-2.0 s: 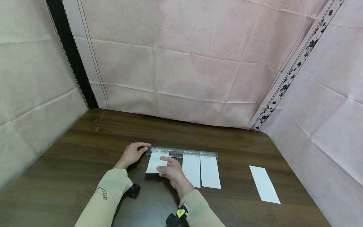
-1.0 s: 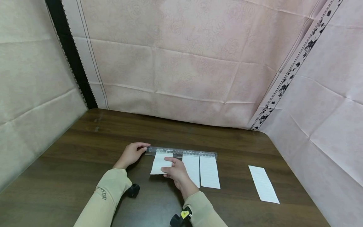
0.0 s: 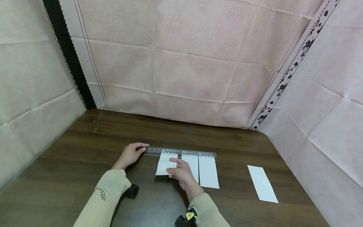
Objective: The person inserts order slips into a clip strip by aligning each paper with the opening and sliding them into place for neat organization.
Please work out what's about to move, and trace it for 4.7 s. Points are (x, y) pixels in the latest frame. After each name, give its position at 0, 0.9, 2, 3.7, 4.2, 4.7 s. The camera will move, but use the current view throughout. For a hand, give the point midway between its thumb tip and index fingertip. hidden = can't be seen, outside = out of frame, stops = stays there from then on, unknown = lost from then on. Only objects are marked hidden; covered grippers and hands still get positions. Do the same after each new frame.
right hand: (166, 165) (168, 165) (182, 162) (199, 160) (204, 161) (208, 162)

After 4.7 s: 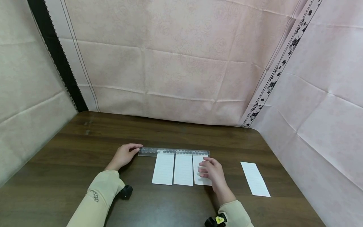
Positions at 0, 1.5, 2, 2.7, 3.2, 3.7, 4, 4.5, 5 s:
right hand: (202, 160) (219, 162) (225, 162) (231, 163) (236, 164) (241, 165) (243, 166) (248, 168) (252, 173)

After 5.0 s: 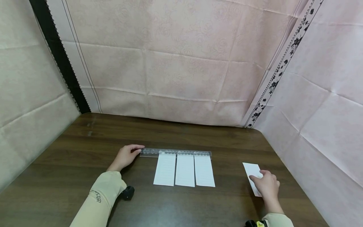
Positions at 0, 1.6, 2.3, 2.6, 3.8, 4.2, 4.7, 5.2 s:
white paper order slip: (256, 179) (252, 176) (249, 170) (247, 168) (238, 165) (236, 164) (231, 164) (226, 162)
right hand: (254, 174) (258, 178) (253, 174) (251, 173) (242, 168) (240, 168) (235, 166) (230, 165)

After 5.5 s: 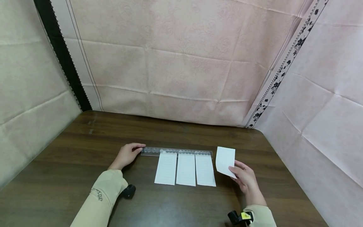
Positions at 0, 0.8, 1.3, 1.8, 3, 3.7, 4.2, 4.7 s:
white paper order slip: (225, 161) (219, 160) (214, 160) (210, 160) (200, 157) (194, 158) (190, 158) (186, 160)
right hand: (229, 164) (223, 162) (218, 162) (214, 162) (203, 159) (198, 160) (194, 161) (190, 162)

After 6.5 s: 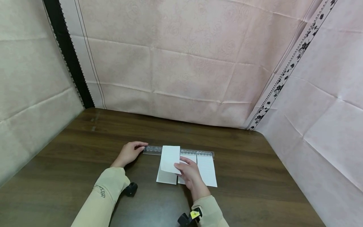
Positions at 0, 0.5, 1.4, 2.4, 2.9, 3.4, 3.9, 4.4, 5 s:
white paper order slip: (170, 160) (164, 159) (154, 162) (147, 160) stops
right hand: (174, 161) (168, 162) (158, 164) (150, 163) stops

